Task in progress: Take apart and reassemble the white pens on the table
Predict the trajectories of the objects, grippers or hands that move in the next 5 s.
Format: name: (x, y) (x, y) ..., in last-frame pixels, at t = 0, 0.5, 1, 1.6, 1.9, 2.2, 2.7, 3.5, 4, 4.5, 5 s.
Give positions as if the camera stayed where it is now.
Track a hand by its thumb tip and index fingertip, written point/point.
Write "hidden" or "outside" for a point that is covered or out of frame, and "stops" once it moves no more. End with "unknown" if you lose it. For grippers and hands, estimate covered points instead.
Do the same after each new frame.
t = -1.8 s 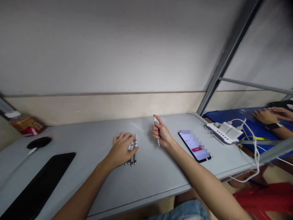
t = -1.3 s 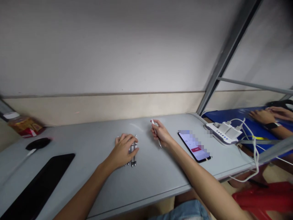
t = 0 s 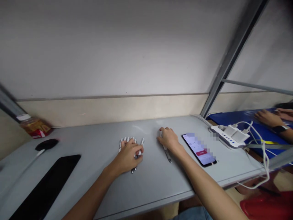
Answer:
white pen with grey grip: (139, 153) (141, 144) (142, 139) (141, 137) (141, 137) (142, 139) (143, 140) (144, 135) (142, 138) stops
left hand: (139, 155)/(142, 156) (140, 146)/(143, 144) (136, 142)/(138, 143) (134, 140)/(135, 145) (136, 141)/(136, 144) (137, 142)/(138, 143) (137, 142)/(138, 145) (135, 140)/(139, 139) (136, 142)/(140, 141) (139, 143)/(139, 145) (137, 142)/(138, 144)
right hand: (160, 137)/(160, 131) (146, 142)/(144, 141) (150, 135)/(151, 144) (148, 136)/(147, 136) (148, 136)/(148, 137) (148, 138)/(148, 137) (148, 140)/(148, 142) (157, 135)/(150, 133) (152, 138)/(146, 136) (146, 141)/(144, 142) (149, 140)/(149, 139)

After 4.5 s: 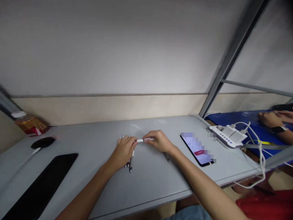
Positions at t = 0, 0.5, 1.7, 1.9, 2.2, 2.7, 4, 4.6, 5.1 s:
white pen with grey grip: (141, 141) (142, 139) (139, 138) (139, 139) (139, 138) (137, 139) (162, 129) (160, 132) (160, 132)
left hand: (137, 143)/(138, 145) (136, 142)/(137, 144) (134, 141)/(136, 142) (133, 140)/(135, 143) (134, 139)/(133, 144) (131, 141)/(130, 147) (133, 149)/(135, 144) (133, 150)/(134, 146) (135, 147)/(135, 146)
right hand: (145, 141)/(143, 141) (148, 140)/(148, 139) (147, 138)/(147, 137) (147, 136)/(148, 142) (146, 140)/(144, 138) (144, 140)/(142, 140) (162, 119)/(160, 115) (159, 121)/(156, 118) (159, 120)/(157, 117)

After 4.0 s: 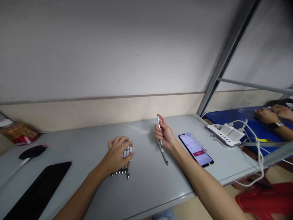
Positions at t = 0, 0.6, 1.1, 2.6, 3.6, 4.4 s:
white pen with grey grip: (160, 131) (158, 133) (157, 134) (154, 145) (159, 150) (157, 155)
white pen with grey grip: (130, 161) (130, 161) (130, 161) (131, 159) (134, 158) (138, 146)
left hand: (131, 153)/(132, 148) (131, 154)/(132, 149) (133, 151)/(132, 149) (133, 155)/(135, 154) (136, 156)/(139, 153) (136, 146)/(136, 147)
right hand: (159, 121)/(157, 116) (156, 123)/(154, 120) (156, 122)/(154, 118) (150, 134)/(149, 134) (155, 140)/(154, 138) (144, 142)/(145, 148)

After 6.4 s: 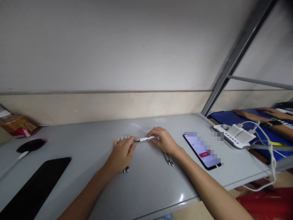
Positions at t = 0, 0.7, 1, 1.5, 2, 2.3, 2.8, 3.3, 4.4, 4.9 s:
white pen with grey grip: (141, 140) (142, 136) (142, 136) (139, 141) (140, 140) (139, 141) (140, 141) (138, 141) (168, 135) (167, 135)
left hand: (136, 144)/(138, 144) (132, 142)/(136, 140) (133, 143)/(136, 140) (135, 143)/(137, 142) (134, 145)/(136, 145) (134, 144)/(136, 145) (133, 144)/(136, 144) (133, 143)/(134, 146) (131, 148)/(131, 145) (136, 148)/(134, 145)
right hand: (152, 140)/(149, 139) (154, 134)/(150, 133) (154, 134)/(150, 133) (149, 138)/(144, 136) (147, 143)/(145, 142) (148, 140)/(148, 142) (150, 136)/(152, 146) (147, 146)/(144, 137) (166, 119)/(164, 118) (166, 120)/(163, 120)

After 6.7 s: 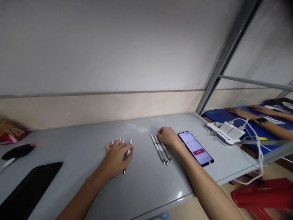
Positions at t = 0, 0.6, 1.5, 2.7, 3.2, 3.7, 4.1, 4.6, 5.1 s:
white pen with grey grip: (164, 148) (164, 149) (165, 158) stops
white pen with grey grip: (128, 155) (129, 153) (135, 141) (134, 141) (135, 142) (135, 140) (136, 139) (135, 142) (133, 142)
left hand: (131, 153)/(131, 155) (130, 152)/(130, 152) (130, 144)/(132, 146) (129, 145)/(131, 145) (129, 145)/(130, 149) (129, 145)/(135, 140) (128, 144)/(132, 141) (131, 146)/(131, 148) (129, 145)/(131, 147)
right hand: (160, 136)/(159, 137) (160, 137)/(159, 139) (144, 136)/(145, 147) (144, 139)/(143, 135) (144, 141)/(142, 142) (149, 137)/(145, 136) (152, 133)/(148, 132) (143, 141)/(140, 140) (145, 138)/(146, 143)

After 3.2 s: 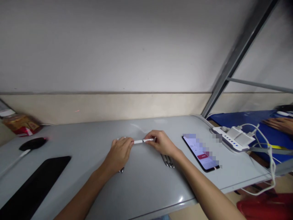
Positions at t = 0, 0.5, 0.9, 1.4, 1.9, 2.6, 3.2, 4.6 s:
white pen with grey grip: (140, 141) (140, 139) (141, 138) (140, 141) (139, 141) (138, 141) (138, 143) (161, 135)
left hand: (133, 144)/(134, 148) (133, 144)/(139, 139) (132, 143)/(136, 141) (135, 145)/(135, 147) (133, 145)/(134, 147) (133, 145)/(136, 146) (132, 144)/(134, 149) (127, 146)/(129, 141)
right hand: (148, 141)/(145, 142) (152, 138)/(149, 136) (156, 134)/(152, 133) (147, 141)/(144, 140) (149, 138)/(150, 143) (147, 143)/(147, 139) (147, 140)/(148, 146) (161, 123)/(160, 119)

